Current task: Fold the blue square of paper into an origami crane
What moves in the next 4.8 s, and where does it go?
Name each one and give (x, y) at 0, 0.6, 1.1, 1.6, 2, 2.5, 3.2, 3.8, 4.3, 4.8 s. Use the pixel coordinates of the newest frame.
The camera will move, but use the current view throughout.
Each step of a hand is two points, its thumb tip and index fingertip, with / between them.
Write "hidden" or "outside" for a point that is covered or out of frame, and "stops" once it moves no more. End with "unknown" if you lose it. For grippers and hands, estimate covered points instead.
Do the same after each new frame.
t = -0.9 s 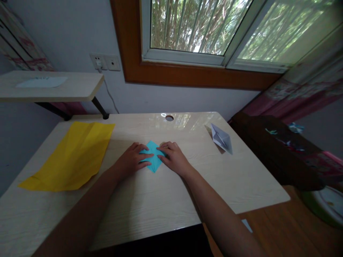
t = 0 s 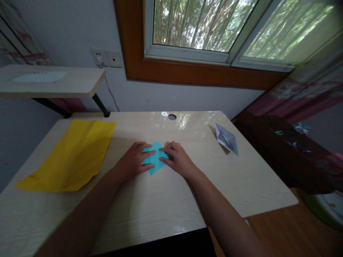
blue origami paper: (155, 157) (155, 157) (154, 156) (157, 154) (159, 154) (160, 153) (163, 148) (162, 151) (157, 157) (158, 149)
left hand: (152, 166)/(155, 152) (153, 162)/(154, 145) (149, 153)/(149, 144) (154, 162)/(156, 154) (154, 161)/(159, 150) (150, 152)/(153, 150) (151, 153)/(154, 152) (149, 146)/(146, 144) (151, 150)/(149, 144) (150, 146)/(145, 143)
right hand: (161, 159)/(159, 150) (161, 159)/(158, 150) (160, 160)/(159, 149) (161, 157)/(164, 151) (165, 149)/(169, 153) (176, 141)/(172, 146) (166, 151)/(165, 147) (166, 154)/(165, 156) (167, 151)/(165, 154) (164, 151)/(168, 137)

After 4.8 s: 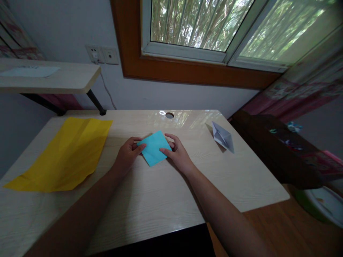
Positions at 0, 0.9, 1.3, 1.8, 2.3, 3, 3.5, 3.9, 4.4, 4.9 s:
blue origami paper: (155, 148) (161, 145) (162, 144) (157, 154) (153, 147) (152, 155) (153, 156) (152, 154) (152, 153) (157, 146)
left hand: (147, 144)/(143, 141) (148, 145)/(146, 151) (145, 144)/(145, 144) (153, 158)/(149, 137) (151, 152)/(140, 131) (151, 155)/(144, 133) (153, 156)/(148, 135) (152, 154)/(137, 130) (149, 148)/(137, 130) (152, 154)/(148, 137)
right hand: (161, 149)/(165, 135) (169, 142)/(175, 134) (170, 142)/(176, 134) (162, 149)/(166, 137) (162, 149)/(167, 135) (159, 154)/(162, 142) (160, 153)/(163, 141) (160, 153)/(164, 138) (161, 152)/(163, 138) (166, 145)/(168, 138)

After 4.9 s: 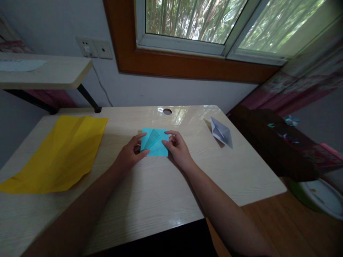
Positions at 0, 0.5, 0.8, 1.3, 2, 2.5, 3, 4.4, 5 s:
left hand: (149, 151)/(145, 134) (147, 147)/(144, 136) (145, 145)/(144, 135) (145, 145)/(144, 136) (146, 149)/(149, 139) (146, 148)/(147, 138) (146, 148)/(147, 138) (146, 147)/(146, 140) (140, 141)/(137, 134)
right hand: (164, 142)/(166, 134) (162, 142)/(161, 138) (165, 139)/(161, 144) (161, 145)/(162, 150) (157, 148)/(157, 147) (156, 151)/(154, 150) (156, 151)/(154, 151) (164, 143)/(161, 144) (171, 139)/(170, 140)

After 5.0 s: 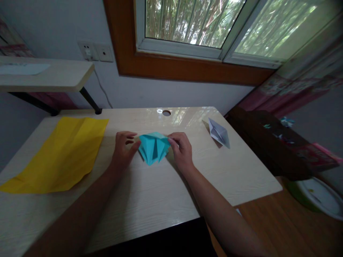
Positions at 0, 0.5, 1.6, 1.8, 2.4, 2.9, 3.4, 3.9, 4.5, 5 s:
blue origami paper: (153, 147) (151, 155) (153, 154) (154, 154) (154, 157) (153, 155) (153, 156) stops
left hand: (140, 142)/(137, 135) (142, 151)/(147, 145) (139, 148)/(145, 138) (143, 149)/(147, 140) (148, 155)/(149, 148) (148, 155)/(148, 146) (147, 156)/(149, 142) (149, 156)/(149, 147) (145, 154)/(148, 139) (150, 157)/(149, 138)
right hand: (170, 140)/(169, 140) (162, 148)/(161, 149) (160, 146)/(160, 146) (160, 146)/(160, 149) (160, 147)/(156, 146) (164, 153)/(159, 143) (159, 155)/(157, 148) (158, 155)/(162, 151) (156, 164)/(154, 153) (155, 166)/(153, 154)

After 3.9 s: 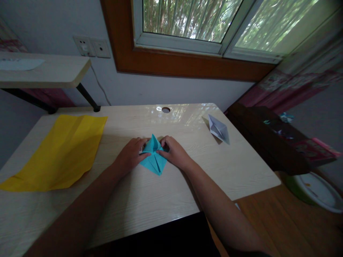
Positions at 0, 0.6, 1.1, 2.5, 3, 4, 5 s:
blue origami paper: (154, 155) (152, 154) (152, 155) (151, 154) (149, 151) (145, 158) (144, 158)
left hand: (149, 153)/(148, 144) (145, 151)/(148, 136) (150, 154)/(149, 134) (146, 149)/(147, 135) (145, 146)/(143, 135) (139, 136)/(139, 137) (133, 136)/(135, 131)
right hand: (158, 152)/(161, 148) (156, 161)/(154, 150) (156, 163)/(153, 151) (153, 168)/(151, 150) (153, 166)/(151, 147) (153, 172)/(149, 157) (153, 171)/(148, 156)

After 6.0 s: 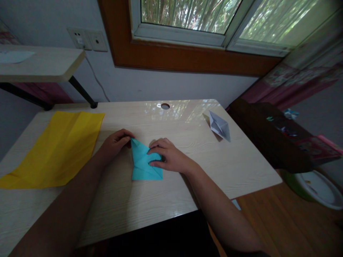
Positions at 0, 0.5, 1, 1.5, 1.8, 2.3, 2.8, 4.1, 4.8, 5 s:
blue origami paper: (144, 161) (147, 153) (151, 144) (152, 145) (153, 144) stops
left hand: (131, 138)/(133, 138) (134, 140)/(133, 138) (140, 143)/(140, 142) (144, 146)/(141, 138) (142, 142)/(137, 139) (139, 141)/(136, 140) (141, 143)/(140, 137) (136, 139)/(135, 137) (134, 138)/(130, 130) (135, 137)/(129, 126)
right hand: (151, 167)/(147, 156) (156, 157)/(154, 142) (155, 152)/(152, 143) (157, 149)/(153, 143) (158, 147)/(153, 142) (160, 148)/(152, 144) (160, 148)/(152, 144) (159, 147)/(153, 143) (160, 144)/(155, 141) (160, 144)/(156, 140)

